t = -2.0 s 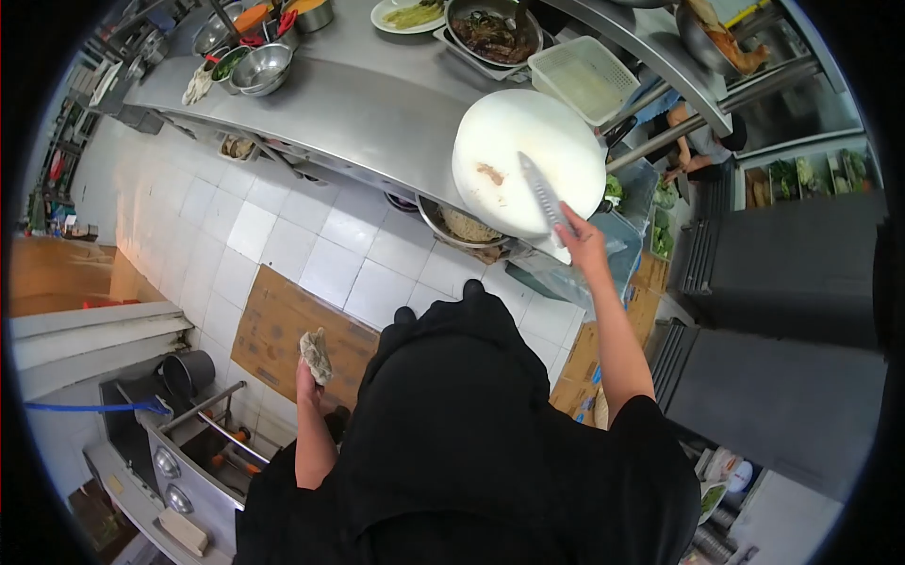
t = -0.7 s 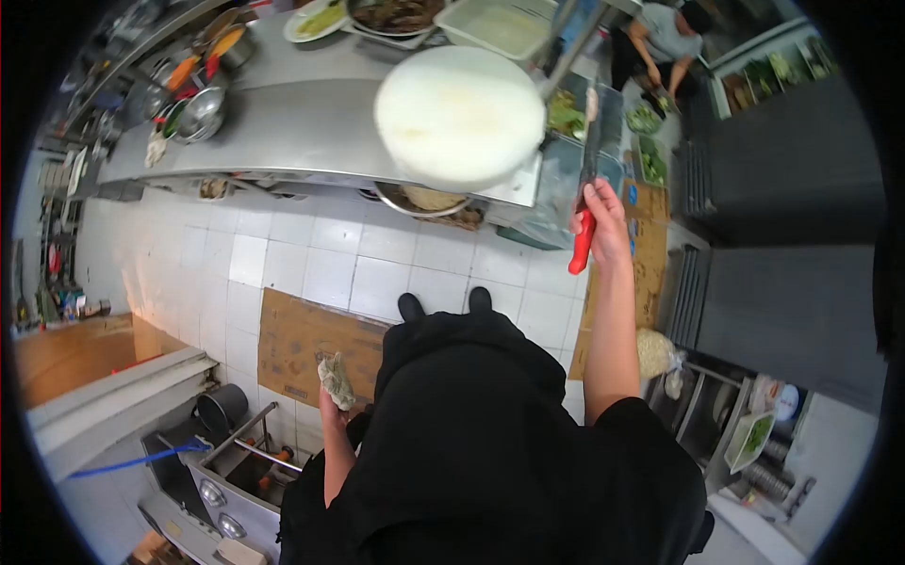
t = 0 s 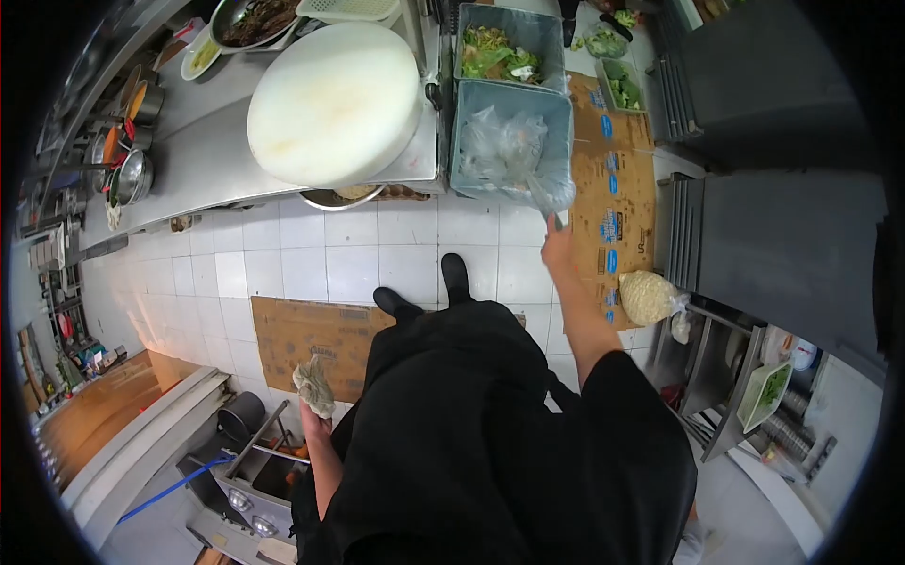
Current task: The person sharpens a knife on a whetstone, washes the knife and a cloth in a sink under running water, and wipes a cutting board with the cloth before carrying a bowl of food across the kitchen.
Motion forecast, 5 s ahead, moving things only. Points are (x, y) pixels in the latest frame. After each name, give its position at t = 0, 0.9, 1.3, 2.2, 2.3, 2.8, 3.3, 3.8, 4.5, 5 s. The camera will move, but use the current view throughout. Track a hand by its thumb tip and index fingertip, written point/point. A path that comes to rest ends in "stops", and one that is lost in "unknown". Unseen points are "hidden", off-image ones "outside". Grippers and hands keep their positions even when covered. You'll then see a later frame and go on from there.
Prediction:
red-handled kitchen knife: (552, 219) (562, 258) (566, 296) (387, 250) (382, 259) (289, 320) (239, 358) (225, 485) (271, 541) (317, 548)
off-white cloth: (314, 387) (304, 379) (306, 347) (418, 451) (422, 451) (286, 496) (290, 524) (293, 519) (278, 527) (278, 527)
left hand: (303, 388)/(310, 378) (298, 377)/(303, 366) (297, 345)/(306, 335) (409, 455)/(406, 445) (415, 457)/(412, 448) (283, 507)/(277, 495) (288, 531)/(287, 528) (294, 523)/(299, 520) outside outside
right hand: (551, 238)/(553, 214) (565, 267)/(562, 281) (572, 310)/(566, 328) (411, 249)/(418, 246) (405, 259)/(404, 254) (425, 261)/(428, 265) (235, 349)/(234, 347) (220, 479)/(217, 473) (261, 535)/(267, 536) (311, 545)/(317, 543)

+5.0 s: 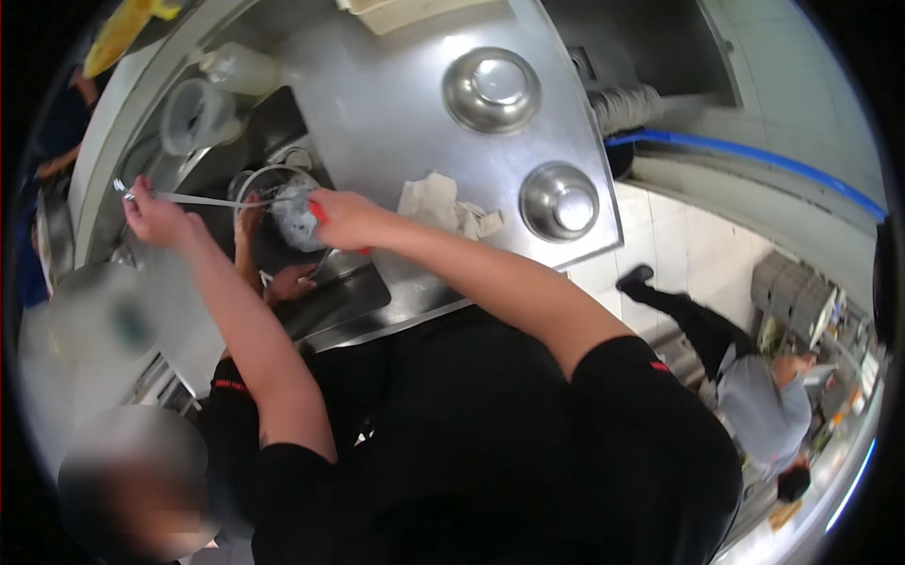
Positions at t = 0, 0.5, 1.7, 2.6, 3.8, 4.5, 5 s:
red-handled kitchen knife: (304, 203) (258, 180) (248, 164) (255, 161) (284, 161) (293, 145) (244, 187)
left hand: (136, 183)/(134, 183) (224, 202)/(232, 199) (253, 159)/(264, 149) (240, 166)/(244, 164) (233, 169)/(235, 167) (242, 172)/(255, 167) (252, 178)/(259, 175)
right hand: (322, 230)/(315, 202) (265, 192)/(262, 172) (273, 168)/(273, 155) (271, 169)/(277, 160) (305, 179)/(310, 171) (330, 161)/(326, 150) (236, 177)/(239, 171)

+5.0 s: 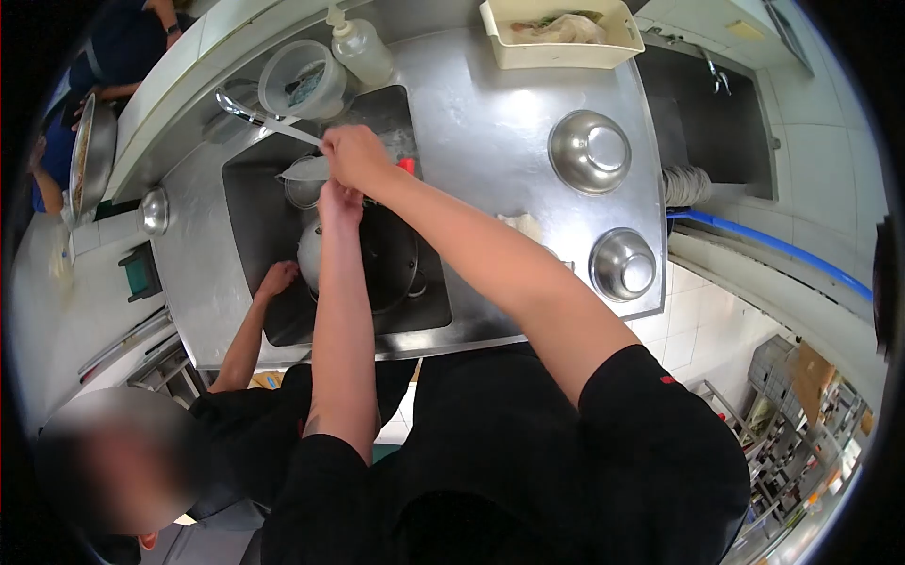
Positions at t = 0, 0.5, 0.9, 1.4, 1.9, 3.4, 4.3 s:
red-handled kitchen knife: (325, 171) (333, 154) (410, 154) (484, 218) (454, 223) (585, 215) (589, 296)
gray rectangular whetstone: (238, 120) (238, 120) (238, 120) (238, 120) (229, 124) (436, 261) (572, 196)
left hand: (337, 165)/(345, 164) (342, 150)/(349, 147) (303, 153)/(307, 158) (209, 125)/(200, 138) (245, 127)/(222, 112) (337, 214)/(379, 178) (460, 136)/(505, 113)
right hand: (330, 158)/(333, 153) (353, 152)/(357, 140) (456, 169)/(458, 155) (524, 229)/(522, 231) (491, 236)/(492, 238) (611, 260)/(609, 245) (604, 338)/(619, 337)

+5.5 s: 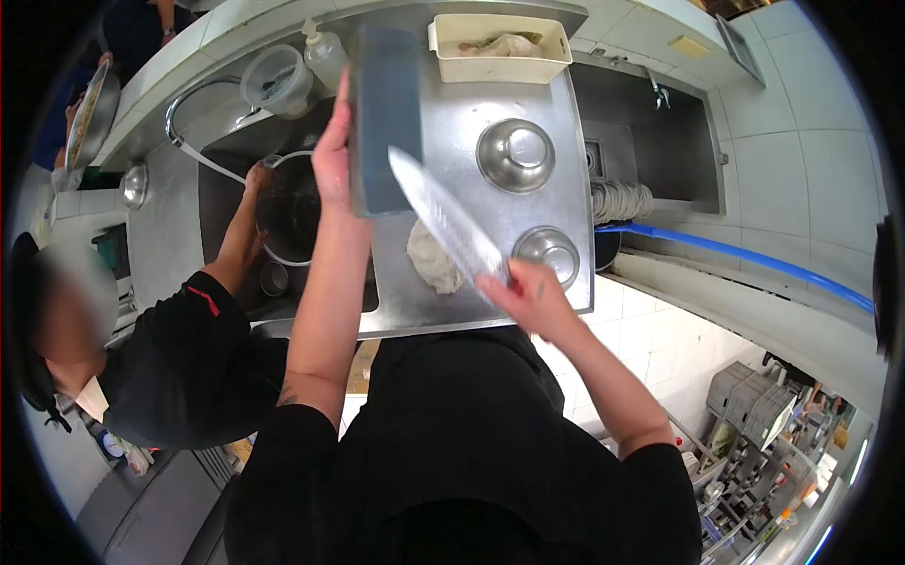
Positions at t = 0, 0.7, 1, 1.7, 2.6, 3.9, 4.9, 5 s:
red-handled kitchen knife: (467, 243) (486, 129) (458, 168) (503, 99) (461, 281) (494, 289) (458, 184) (457, 252)
gray rectangular whetstone: (386, 120) (451, 182) (417, 149) (463, 203) (364, 145) (384, 137) (425, 163) (366, 133)
left hand: (340, 105)/(361, 73) (408, 148)/(421, 109) (369, 124)/(386, 83) (424, 170)/(440, 130) (321, 131)/(344, 84) (337, 123)/(360, 86) (372, 141)/(400, 115) (308, 121)/(342, 81)
right hand: (481, 285)/(497, 287) (486, 159)/(501, 181) (465, 214)/(488, 227) (501, 122)/(517, 155) (475, 309)/(490, 307) (525, 341)/(523, 314) (504, 256)/(493, 218) (500, 308)/(490, 281)

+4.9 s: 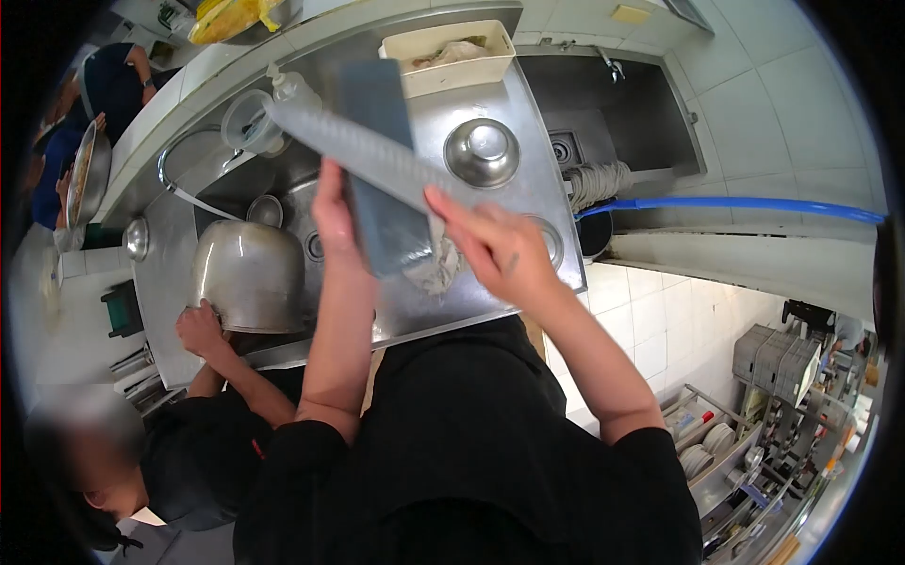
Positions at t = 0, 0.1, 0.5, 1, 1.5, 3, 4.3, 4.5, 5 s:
red-handled kitchen knife: (403, 172) (420, 237) (376, 151) (375, 137) (441, 257) (440, 230) (380, 186) (365, 144) (382, 199)
gray rectangular whetstone: (382, 167) (322, 147) (389, 171) (387, 174) (305, 143) (322, 161) (332, 190) (356, 216) (319, 189)
left hand: (331, 155)/(355, 129) (274, 145)/(296, 108) (334, 160)/(363, 134) (328, 161)/(361, 133) (256, 141)/(279, 103) (273, 155)/(291, 118) (274, 179)/(286, 139) (295, 189)/(305, 148) (265, 184)/(276, 143)
right hand: (460, 231)/(437, 195) (472, 286)/(452, 258) (444, 212)/(416, 173) (437, 203)/(412, 161) (491, 305)/(475, 274) (469, 265)/(474, 274) (400, 226)/(426, 232) (382, 185)/(414, 200) (408, 235)/(438, 243)

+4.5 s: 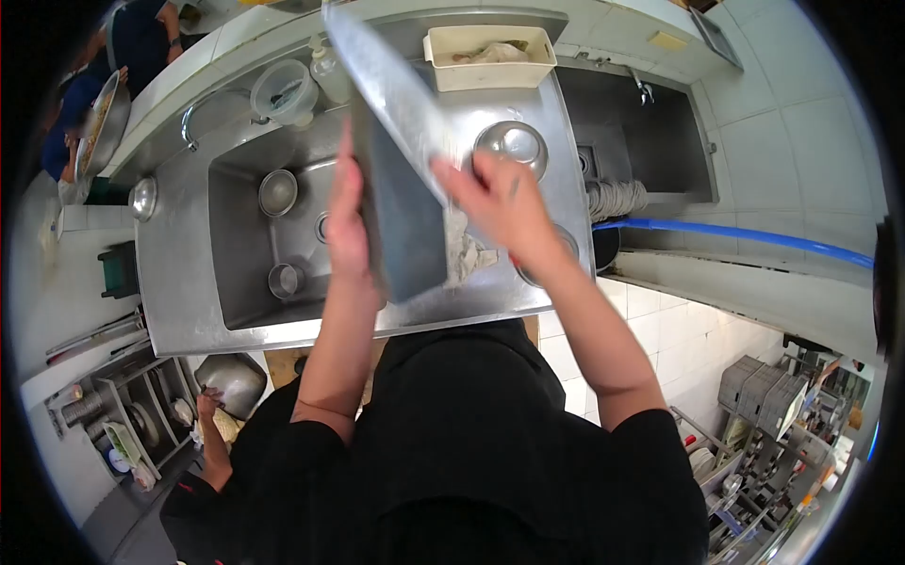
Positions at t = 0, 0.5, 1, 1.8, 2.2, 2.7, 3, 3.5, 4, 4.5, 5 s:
red-handled kitchen knife: (421, 127) (425, 186) (418, 219) (461, 224) (422, 146) (524, 259) (449, 280) (319, 217) (365, 256) (341, 256) (291, 189)
gray rectangular whetstone: (403, 198) (367, 166) (335, 146) (314, 142) (432, 185) (323, 169) (336, 195) (295, 219) (230, 201) (221, 132) (216, 133)
left hand: (346, 160)/(357, 121) (311, 150)/(324, 112) (282, 139)/(306, 104) (271, 136)/(291, 102) (381, 166)/(395, 140) (276, 170)/(296, 131) (290, 192)/(306, 151) (244, 207)/(259, 177) (226, 198)/(214, 174) (227, 128)/(228, 110) (244, 134)/(242, 132)
right hand: (435, 171)/(460, 191) (448, 224)/(473, 237) (443, 250)/(462, 259) (499, 278)/(492, 236) (473, 207)/(454, 170) (550, 302)/(538, 265) (485, 301)/(502, 310) (338, 239)/(361, 254) (379, 273)/(401, 287) (356, 274)/(371, 274) (304, 206)/(303, 197)

